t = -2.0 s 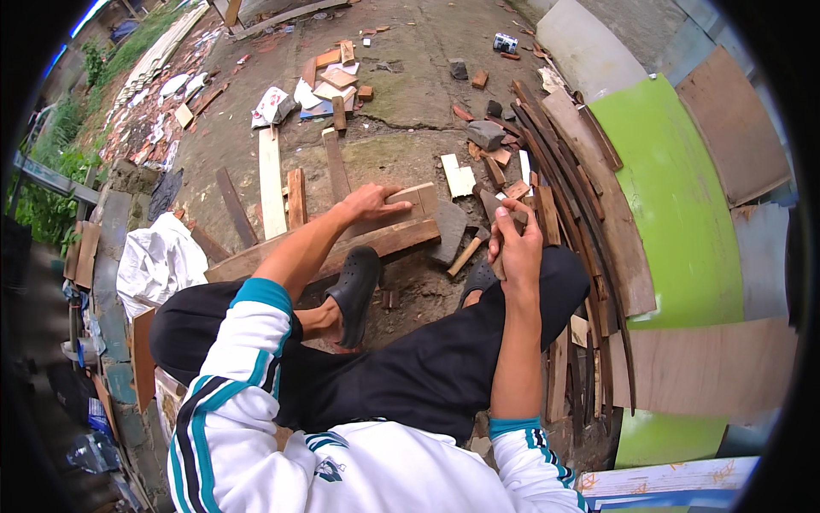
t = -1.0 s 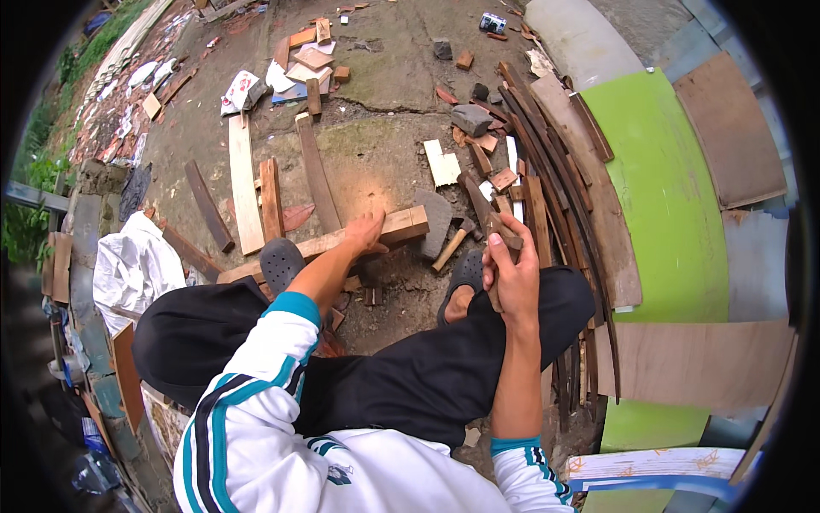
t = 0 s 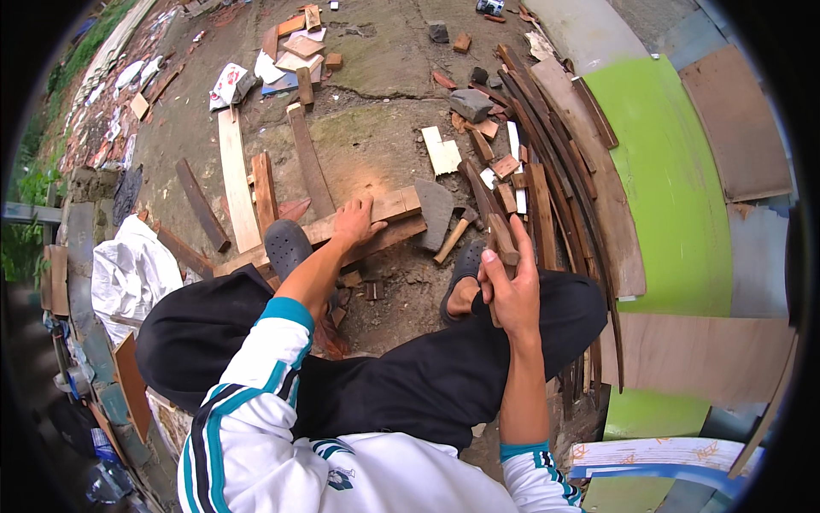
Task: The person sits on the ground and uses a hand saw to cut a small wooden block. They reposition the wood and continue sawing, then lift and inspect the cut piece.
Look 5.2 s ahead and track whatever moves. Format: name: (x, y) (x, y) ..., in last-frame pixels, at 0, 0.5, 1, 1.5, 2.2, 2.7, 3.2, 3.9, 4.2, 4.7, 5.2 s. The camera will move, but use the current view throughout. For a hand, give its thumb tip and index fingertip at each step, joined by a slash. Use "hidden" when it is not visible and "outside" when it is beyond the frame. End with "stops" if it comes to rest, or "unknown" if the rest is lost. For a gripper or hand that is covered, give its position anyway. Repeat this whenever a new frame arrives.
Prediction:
hand saw with wooden handle: (495, 221) (428, 236) (447, 223) (416, 242) (409, 219) (410, 229) (415, 236) (401, 208) (404, 215) (401, 208) (404, 219)
light wooden beam: (322, 230) (318, 235) (320, 228) (322, 232) (327, 232) (327, 232) (325, 240) (329, 222) (326, 230) (328, 226) (336, 243)
left hand: (384, 224)/(368, 197) (389, 228)/(372, 201) (386, 221)/(363, 196) (394, 227)/(367, 204) (387, 194)/(378, 208) (383, 195)/(375, 212) (382, 209)/(374, 216) (383, 226)/(354, 204) (385, 230)/(357, 206) (357, 238)/(333, 208) (386, 231)/(360, 213)
right hand: (487, 250)/(509, 220) (436, 282)/(448, 248) (445, 274)/(462, 237) (420, 289)/(434, 250) (409, 250)/(419, 223) (413, 257)/(419, 227) (414, 271)/(424, 236) (400, 238)/(409, 206) (404, 243)/(410, 213) (404, 236)/(408, 208) (413, 251)/(416, 221)

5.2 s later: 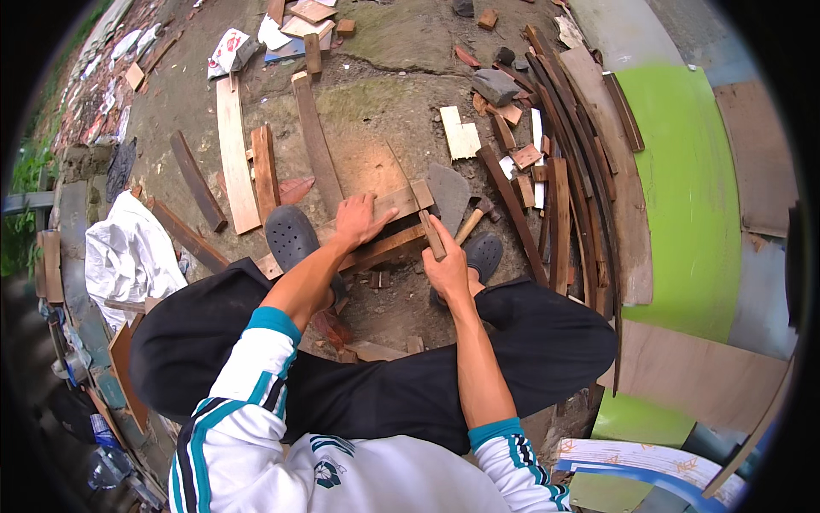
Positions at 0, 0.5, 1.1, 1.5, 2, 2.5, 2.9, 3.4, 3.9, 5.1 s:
hand saw with wooden handle: (422, 212) (429, 216) (429, 223) (423, 206) (430, 225) (434, 226) (424, 206) (432, 222) (435, 230) (420, 227)
left hand: (398, 218)/(372, 195) (408, 219)/(383, 198) (399, 221)/(383, 196) (405, 222)/(385, 199) (396, 193)/(381, 202) (400, 201)/(387, 202) (403, 203)/(388, 203) (403, 204)/(388, 204) (401, 205)/(386, 204) (394, 207)/(384, 205)
right hand: (429, 248)/(434, 215) (441, 256)/(442, 223) (442, 266)/(442, 227) (432, 241)/(436, 213) (441, 247)/(442, 232) (454, 265)/(456, 251) (444, 245)/(446, 236) (456, 264)/(457, 254) (463, 282)/(462, 271) (441, 276)/(442, 267)

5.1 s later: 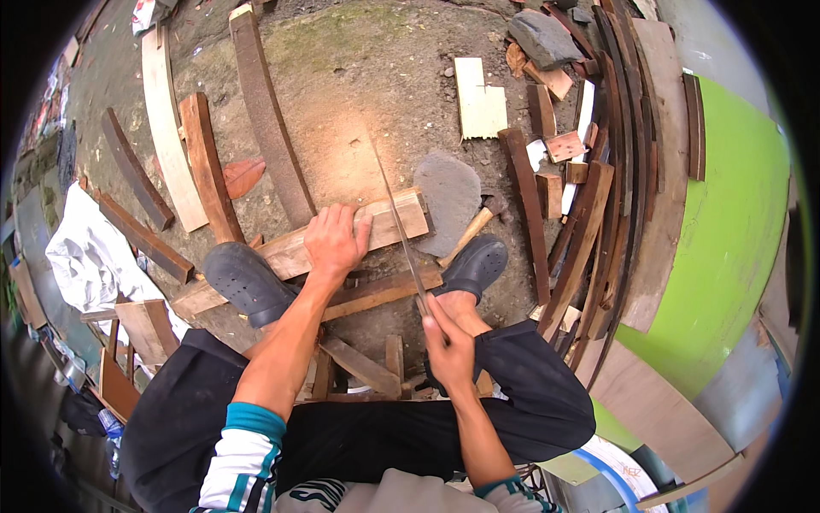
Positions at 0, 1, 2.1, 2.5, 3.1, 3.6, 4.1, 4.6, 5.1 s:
hand saw with wooden handle: (406, 246) (444, 304) (442, 172) (469, 192) (458, 334) (471, 367) (454, 357) (442, 323) (419, 358)
light wooden beam: (300, 250) (297, 251) (296, 250) (301, 250) (299, 226) (299, 220) (292, 230) (289, 228) (293, 217)
left hand: (371, 216)/(358, 210) (372, 217)/(356, 210) (389, 225)/(373, 192) (413, 217)/(384, 174) (372, 226)/(359, 175) (366, 227)/(353, 175) (356, 236)/(348, 201) (356, 221)/(347, 190) (363, 220)/(345, 177)
right hand: (427, 324)/(429, 304) (475, 397)/(479, 370) (412, 217)/(426, 196) (447, 240)/(471, 203) (453, 378)/(477, 339) (458, 404)/(483, 367) (450, 393)/(473, 359) (444, 366)/(462, 332) (417, 395)/(440, 362)

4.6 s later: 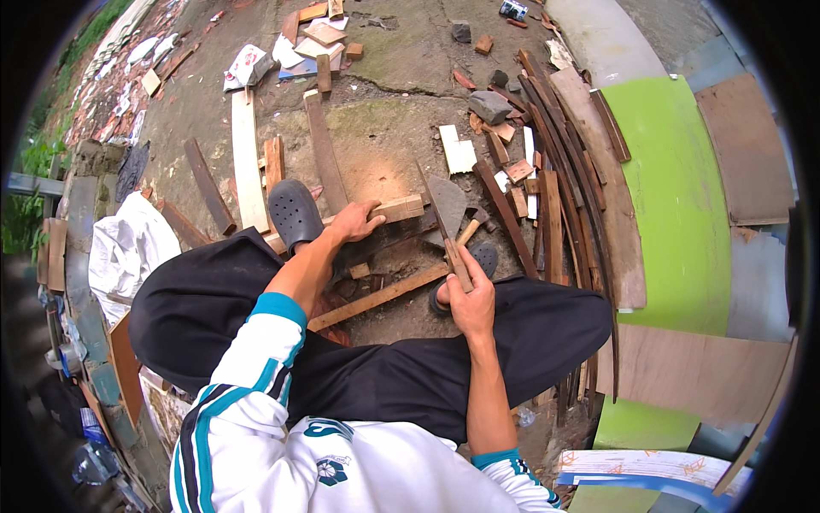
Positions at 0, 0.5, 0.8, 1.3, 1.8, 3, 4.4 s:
hand saw with wooden handle: (447, 239) (433, 243) (416, 242) (407, 234) (408, 239) (409, 251) (413, 255)
right hand: (455, 278)/(463, 251) (436, 281)/(449, 251) (419, 278)/(429, 251) (405, 264)/(420, 238) (401, 279)/(418, 245) (404, 286)/(417, 252) (410, 298)/(425, 258)

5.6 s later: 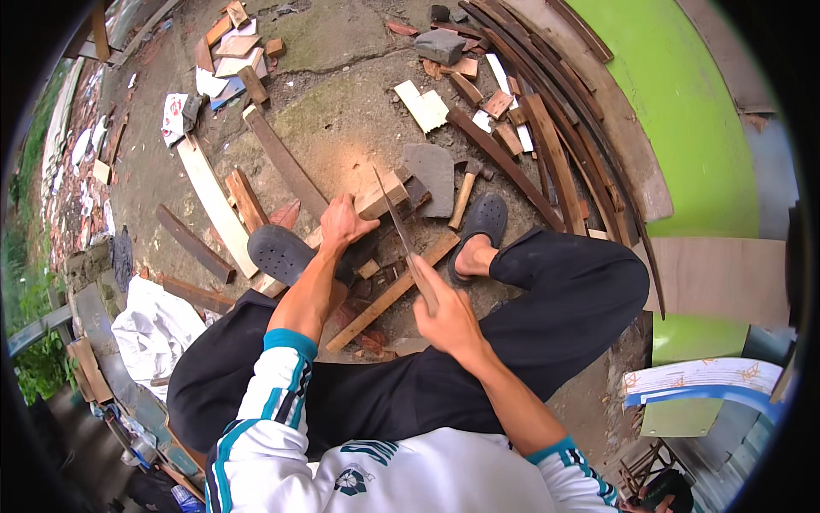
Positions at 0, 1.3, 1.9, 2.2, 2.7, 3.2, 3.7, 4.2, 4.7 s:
hand saw with wooden handle: (407, 249) (397, 216) (405, 216) (407, 222) (403, 240) (411, 247) (405, 238) (406, 220) (410, 250)
light wooden beam: (328, 231) (334, 223) (335, 216) (333, 214) (330, 221) stops
right hand: (417, 290)/(418, 249) (404, 265)/(409, 224) (416, 265)/(418, 222) (414, 274)/(418, 231) (408, 290)/(412, 245) (422, 295)/(424, 245) (417, 283)/(416, 238) (415, 256)/(419, 221) (420, 291)/(420, 244)

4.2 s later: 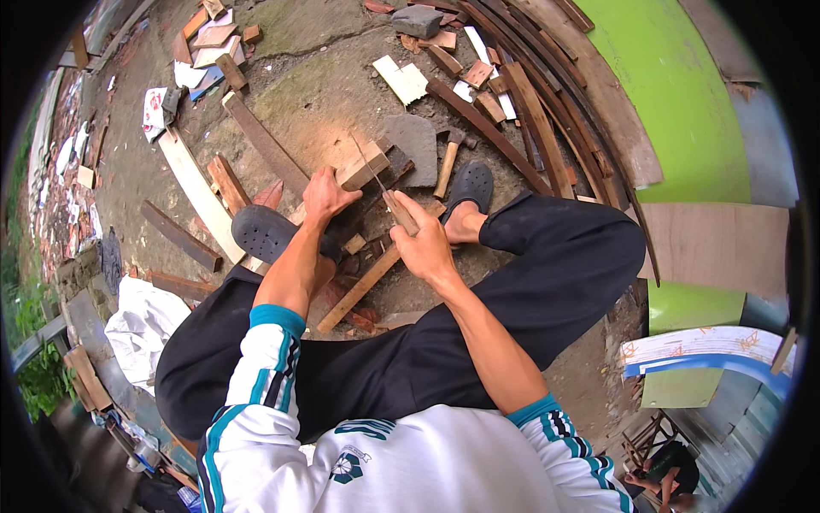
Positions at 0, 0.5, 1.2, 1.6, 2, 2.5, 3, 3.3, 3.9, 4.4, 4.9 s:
hand saw with wooden handle: (384, 192) (390, 221) (399, 228) (394, 213) (372, 176) (386, 213) (395, 212) (407, 226) (399, 224) (386, 195) (391, 208)
right hand: (396, 228)/(398, 193) (403, 261)/(400, 214) (411, 271)/(406, 224) (420, 262)/(410, 217) (388, 234)/(385, 192) (399, 258)/(398, 214) (419, 265)/(410, 218) (418, 270)/(413, 224) (412, 266)/(408, 224) (406, 254)/(403, 211) (408, 255)/(403, 210)

